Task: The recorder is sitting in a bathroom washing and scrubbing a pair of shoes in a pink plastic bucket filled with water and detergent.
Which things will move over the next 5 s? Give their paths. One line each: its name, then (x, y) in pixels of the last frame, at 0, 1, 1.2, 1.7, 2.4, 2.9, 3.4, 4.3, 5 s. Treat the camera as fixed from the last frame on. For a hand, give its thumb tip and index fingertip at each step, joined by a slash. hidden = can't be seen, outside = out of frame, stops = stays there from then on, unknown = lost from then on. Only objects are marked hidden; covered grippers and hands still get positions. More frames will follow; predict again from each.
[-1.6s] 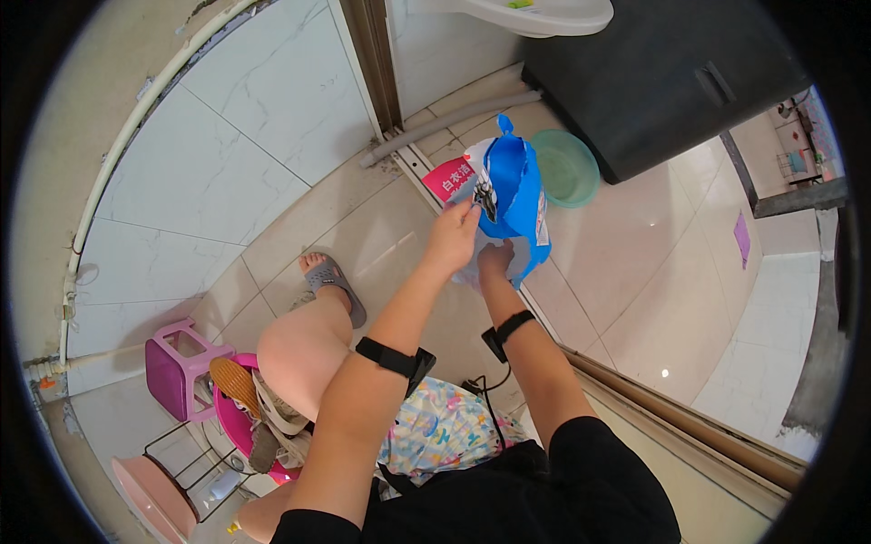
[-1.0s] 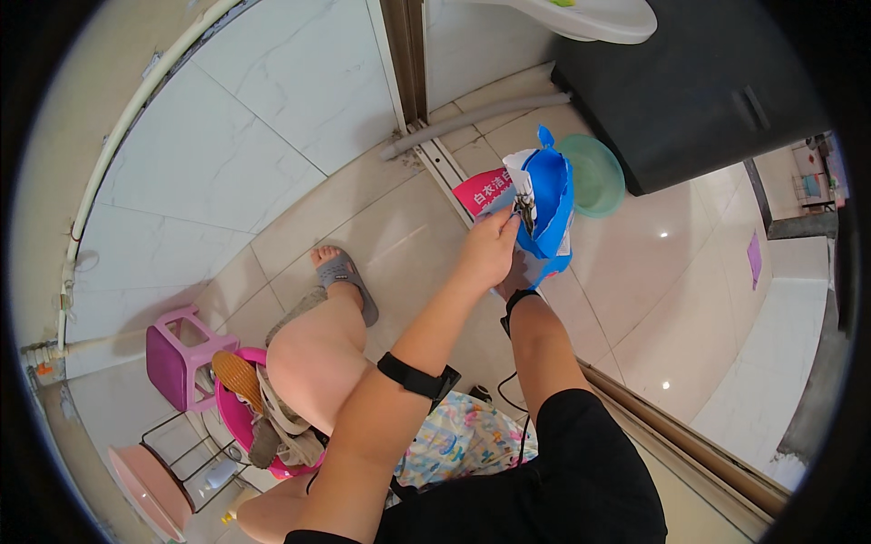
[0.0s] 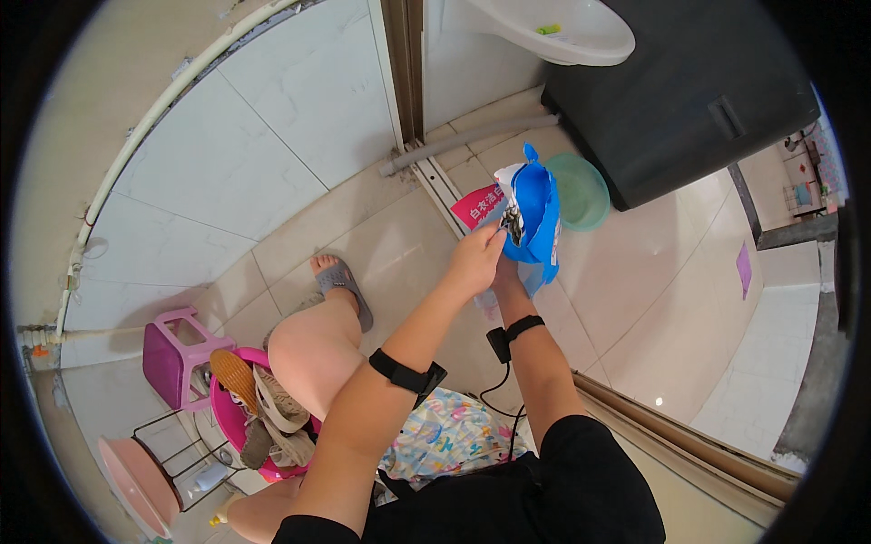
blue detergent bag: (525, 218) (487, 289) stops
cream-soled sneaker: (288, 446) (288, 446) (288, 446) (288, 446) (287, 438) (288, 432) (280, 422) stops
left hand: (505, 231)/(505, 229) (439, 279)/(432, 253) (289, 360)/(308, 324) (219, 454)/(222, 435) (257, 446)/(258, 433) (261, 441)/(263, 430) (290, 415)/(285, 414) (290, 408)/(283, 418) unknown
right hand: (499, 233)/(492, 231) (545, 256)/(547, 274) (480, 232)/(490, 256) (177, 422)/(187, 433) (235, 399)/(232, 392) (223, 404)/(225, 401) (285, 403)/(281, 396) (267, 394)/(267, 388) (269, 398)/(270, 394)

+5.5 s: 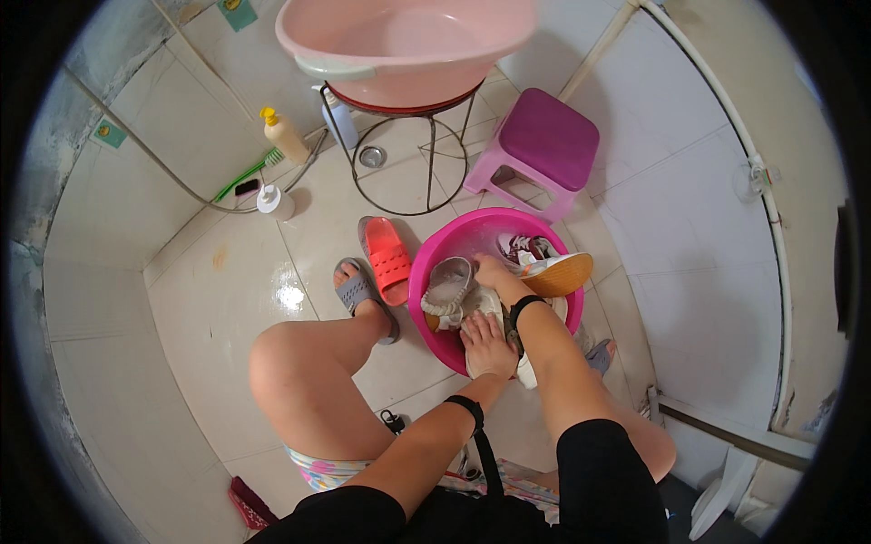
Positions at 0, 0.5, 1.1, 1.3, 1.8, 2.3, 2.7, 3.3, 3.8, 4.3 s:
small black scrub brush: (246, 188) (246, 188) (246, 188) (246, 188) (246, 188) (243, 190) (259, 200) (293, 213) (400, 269) (490, 294)
cream-soled sneaker: (485, 310) (483, 329) (486, 340) stops
left hand: (509, 336)/(488, 313) (492, 336)/(486, 317) (378, 240)/(375, 242) (355, 231)/(350, 230) (263, 192)/(260, 193) (251, 199)/(249, 190) (254, 205)/(251, 199) (305, 210)/(298, 209) (402, 272)/(412, 277) (447, 313)/(443, 295)
right hand: (475, 274)/(474, 260) (482, 304)/(485, 299) (423, 325)/(453, 300) (417, 318)/(427, 303) (360, 304)/(361, 289) (354, 307)/(344, 277) (356, 306)/(346, 274) (347, 271)/(345, 268) (404, 283)/(409, 282) (483, 299)/(502, 300)

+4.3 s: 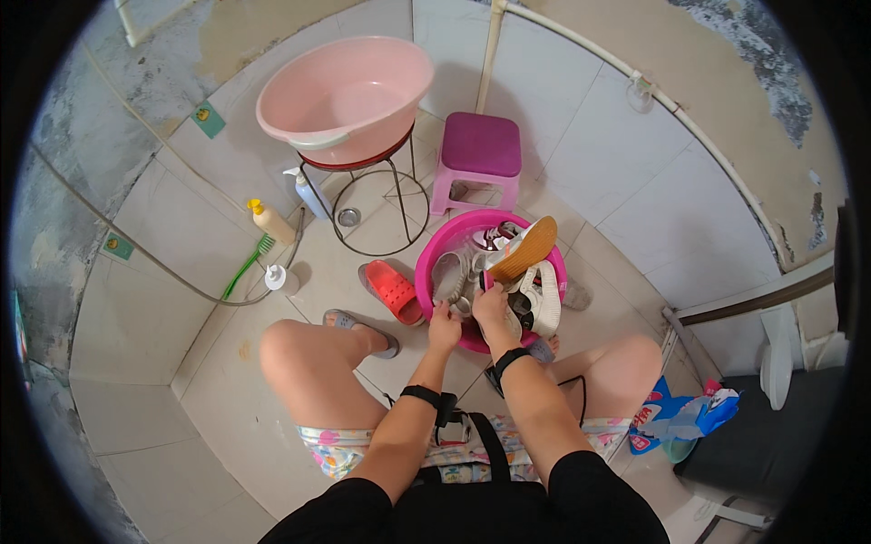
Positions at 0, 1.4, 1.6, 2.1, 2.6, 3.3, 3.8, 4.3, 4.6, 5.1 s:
small black scrub brush: (485, 282) (442, 274) stops
bunch of white shoelaces: hidden (474, 246) (488, 251) (488, 264) (495, 265) (475, 276) (484, 281) (492, 272) stops
left hand: (457, 310)/(448, 299) (451, 272)/(450, 269) (461, 268)/(467, 270) (465, 254)/(480, 248) (461, 253)/(466, 250) (471, 287)/(478, 279) (457, 279)/(469, 282) (465, 274)/(472, 269) (478, 282)/(479, 269) (479, 285)/(482, 274)
right hand: (480, 288)/(496, 284) (481, 227)/(481, 236) (495, 210)/(491, 221) (501, 239)/(491, 246) (513, 216)/(505, 215) (473, 277)/(469, 275) (492, 249)/(486, 245) (493, 238)/(492, 244) (501, 239)/(504, 242) (494, 266)/(495, 260)

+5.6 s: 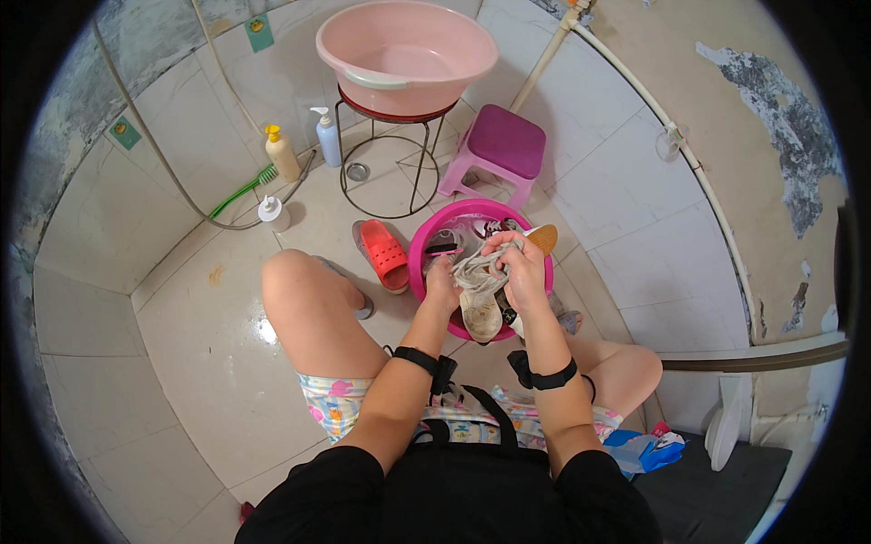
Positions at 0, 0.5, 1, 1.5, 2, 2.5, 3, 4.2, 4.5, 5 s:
bunch of white shoelaces: (480, 271) (471, 265) (464, 265) (471, 263) (478, 261) hidden hidden (472, 281) (473, 279) (475, 274)
left hand: (449, 252)/(465, 252) (464, 247)/(482, 245) (465, 253)/(467, 237) (447, 253)/(458, 241) (475, 252)/(485, 241) (465, 251)/(476, 241) (448, 252)/(455, 240) (463, 255)/(474, 244) (465, 254)/(476, 242) (471, 251)/(488, 246)
right hand: (507, 258)/(499, 242) (474, 271)/(467, 264) (458, 267)/(467, 240) (452, 259)/(449, 245) (477, 239)/(476, 226) (473, 245)/(471, 230) (449, 264)/(449, 247) (466, 251)/(458, 238) (470, 245)/(467, 231) (472, 243)/(467, 229)

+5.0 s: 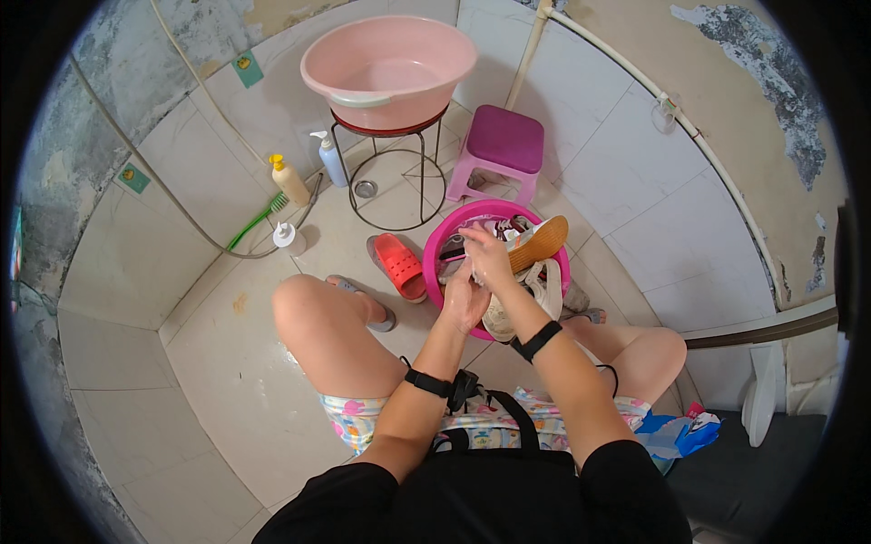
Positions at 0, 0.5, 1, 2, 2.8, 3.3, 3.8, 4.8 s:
bunch of white shoelaces: (475, 276) (472, 263) (458, 267) (475, 288) (469, 287) hidden hidden (476, 279)
left hand: (467, 254)/(483, 246) (462, 249)/(477, 240) (451, 247)/(467, 237) (455, 256)/(474, 246) (468, 260)/(478, 246) (446, 260)/(460, 249) (453, 263)/(469, 253) (461, 260)/(477, 251)
right hand: (467, 246)/(461, 233) (472, 241)/(465, 230) (463, 243)/(457, 229) (478, 263)/(465, 248) (473, 253)/(464, 240) (450, 275)/(441, 259) (450, 270)/(445, 254) (463, 249)/(458, 236)

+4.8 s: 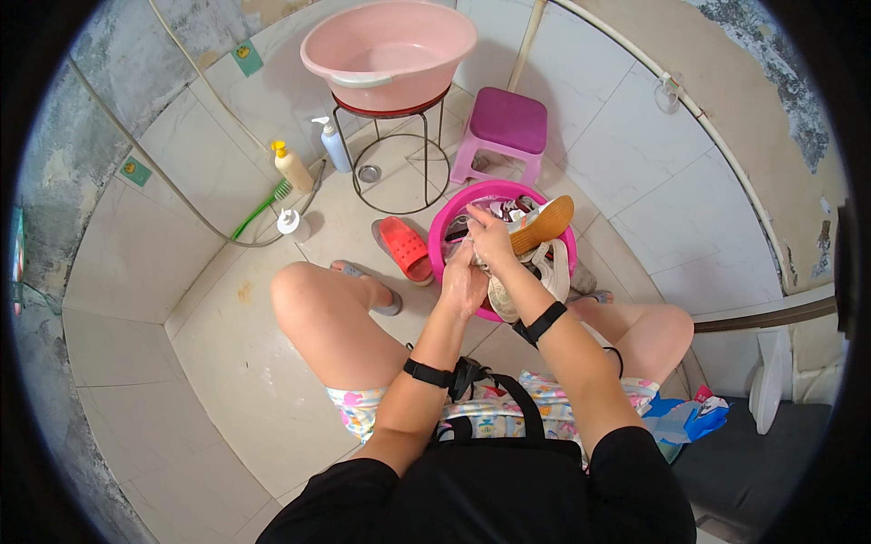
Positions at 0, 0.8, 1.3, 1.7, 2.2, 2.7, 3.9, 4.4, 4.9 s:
bunch of white shoelaces: (476, 258) (477, 258) (477, 258) (469, 257) (475, 248) (468, 244) (455, 245) stops
left hand: (461, 239)/(477, 230) (455, 244)/(467, 231) (467, 241)/(473, 224) (463, 245)/(470, 225) (467, 245)/(473, 225) (466, 239)/(469, 220) (450, 247)/(451, 229) (446, 246)/(452, 228) (442, 236)/(449, 232)
right hand: (462, 229)/(457, 216) (453, 231)/(451, 215) (462, 227)/(458, 213) (463, 231)/(459, 214) (463, 220)/(458, 205) (464, 219)/(461, 201) (451, 257)/(444, 239) (449, 257)/(444, 237) (451, 254)/(450, 231)

